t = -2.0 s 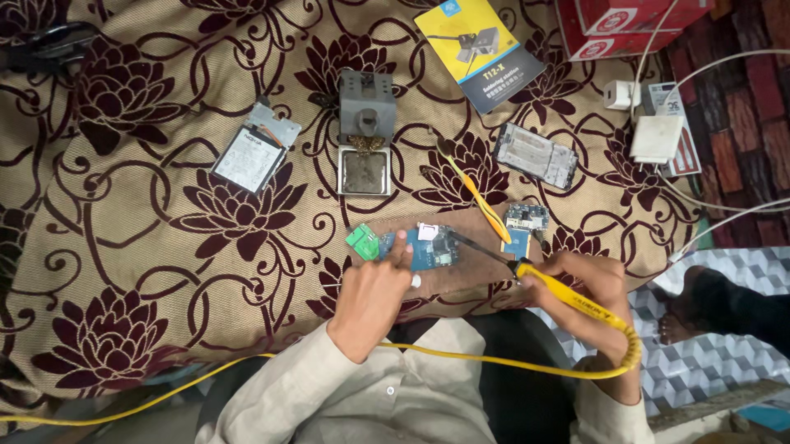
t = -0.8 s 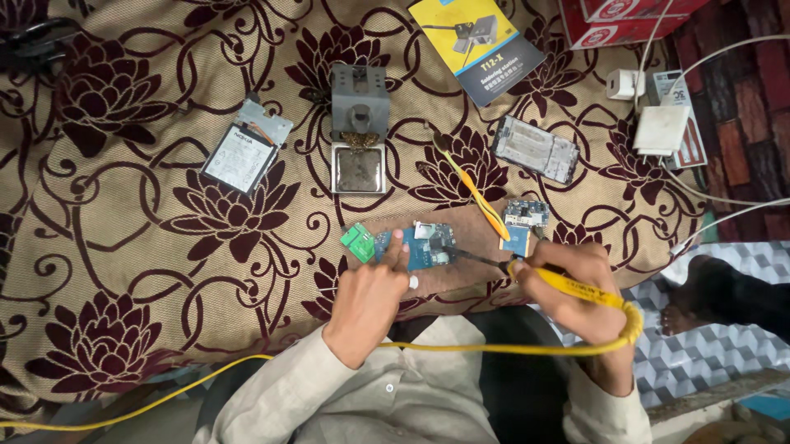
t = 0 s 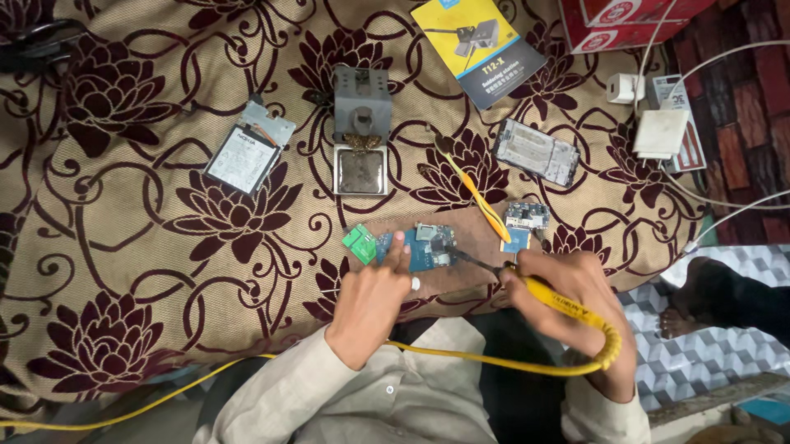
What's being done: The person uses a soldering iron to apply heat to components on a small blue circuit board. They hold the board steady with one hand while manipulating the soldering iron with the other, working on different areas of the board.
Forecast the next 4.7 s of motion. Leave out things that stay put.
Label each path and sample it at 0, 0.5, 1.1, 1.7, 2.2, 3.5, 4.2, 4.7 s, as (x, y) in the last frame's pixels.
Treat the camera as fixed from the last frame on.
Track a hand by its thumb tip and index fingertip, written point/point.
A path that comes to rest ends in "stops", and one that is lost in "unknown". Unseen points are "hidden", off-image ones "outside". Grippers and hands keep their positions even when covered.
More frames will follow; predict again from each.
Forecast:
yellow soldering iron: (533, 286) (540, 274) (539, 274) (533, 278) (532, 276) (538, 270) (556, 282) (546, 284)
right hand: (506, 280)/(533, 290) (517, 262)/(545, 277) (513, 262)/(544, 283) (509, 277)/(534, 288) (507, 270)/(525, 281) (512, 252)/(534, 272) (536, 274)/(559, 290) (524, 283)/(549, 294)

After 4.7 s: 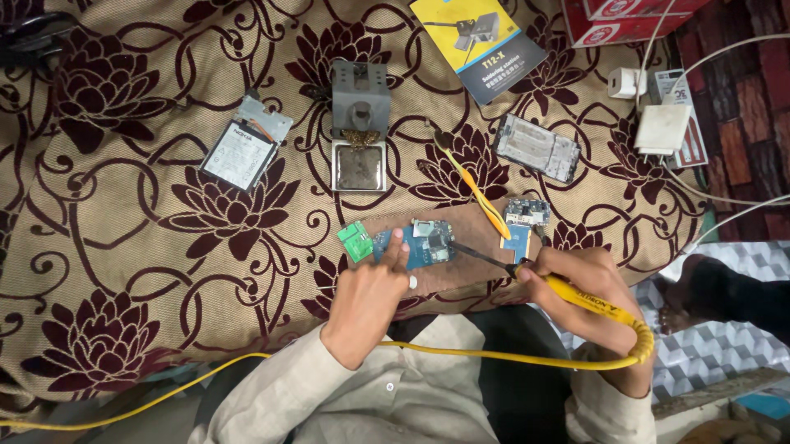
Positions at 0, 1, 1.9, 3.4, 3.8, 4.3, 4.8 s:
yellow soldering iron: (546, 281) (542, 282) (530, 288) (537, 272) (534, 275) (531, 285) (533, 272)
right hand: (523, 279)/(549, 290) (517, 276)/(549, 289) (498, 279)/(514, 290) (514, 261)/(542, 281) (509, 269)/(536, 283) (506, 280)/(521, 286) (506, 266)/(530, 278)

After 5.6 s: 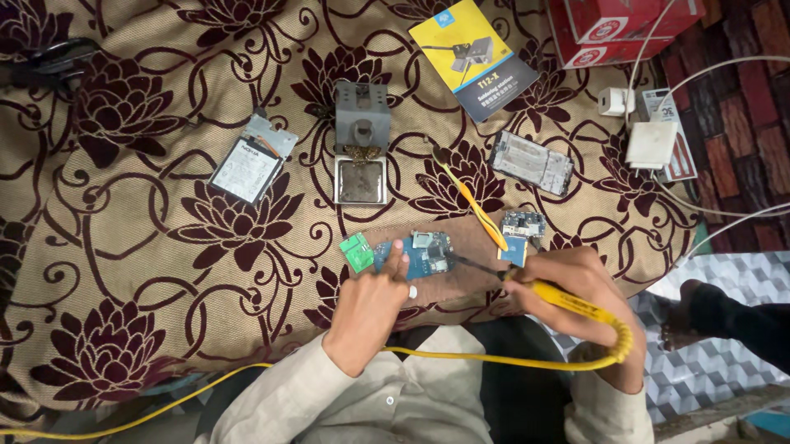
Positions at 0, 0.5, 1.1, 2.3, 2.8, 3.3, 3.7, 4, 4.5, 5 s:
yellow soldering iron: (536, 287) (538, 285) (540, 285) (530, 286) (531, 277) (522, 283) (520, 285) (520, 288) (526, 272) (532, 272)
right hand: (509, 289)/(528, 292) (514, 289)/(537, 289) (516, 283)/(539, 292) (503, 279)/(535, 293) (504, 268)/(533, 286) (497, 281)/(521, 292) (495, 283)/(511, 291) (494, 287)/(511, 295) (502, 263)/(531, 280) (508, 264)/(536, 278)

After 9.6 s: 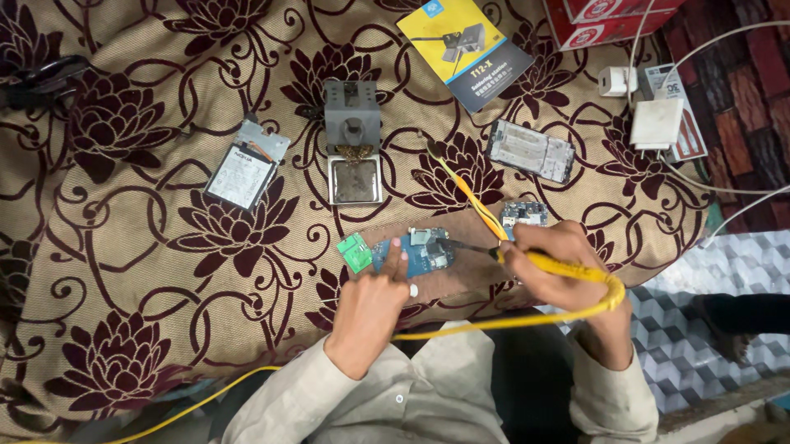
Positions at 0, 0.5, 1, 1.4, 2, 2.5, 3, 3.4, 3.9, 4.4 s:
yellow soldering iron: (533, 259) (527, 277) (535, 261) (524, 286) (542, 269) (540, 269) (538, 270) (524, 266) (539, 262) (539, 261)
left hand: (393, 289)/(397, 255) (389, 295)/(394, 258) (389, 293)/(396, 259) (396, 294)/(396, 259) (401, 292)/(400, 263) (398, 293)/(401, 272) (400, 291)/(402, 282) stops
right hand: (505, 252)/(531, 265) (501, 275)/(516, 279) (507, 252)/(534, 268) (502, 281)/(515, 285) (516, 262)/(544, 273) (519, 266)/(531, 270) (511, 288)/(523, 266) (519, 290)/(521, 257) (522, 252)/(531, 256) (516, 255)/(535, 262)

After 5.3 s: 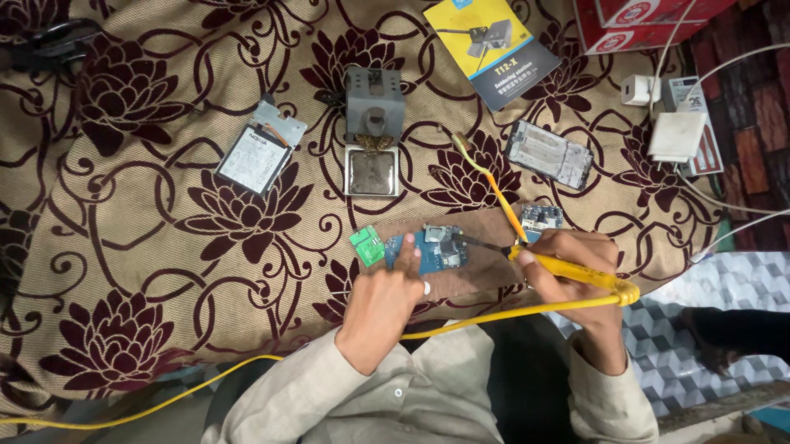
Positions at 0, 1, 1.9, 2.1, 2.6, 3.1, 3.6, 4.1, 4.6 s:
yellow soldering iron: (546, 263) (543, 264) (532, 264) (531, 258) (534, 259) (538, 247) (530, 255) (534, 257) (535, 248)
left hand: (403, 286)/(405, 285) (401, 287)/(405, 274) (397, 283)/(405, 257) (399, 285)/(404, 260) (400, 284)/(404, 262) (400, 283)/(405, 259) (401, 284)/(407, 267) (399, 281)/(404, 255) (398, 282)/(402, 251)
right hand: (521, 252)/(540, 264) (518, 252)/(536, 267) (506, 260)/(526, 267) (509, 246)/(532, 265) (510, 253)/(525, 261) (516, 240)/(529, 251) (505, 253)/(521, 253) (516, 256)/(525, 254) (511, 242)/(530, 243)

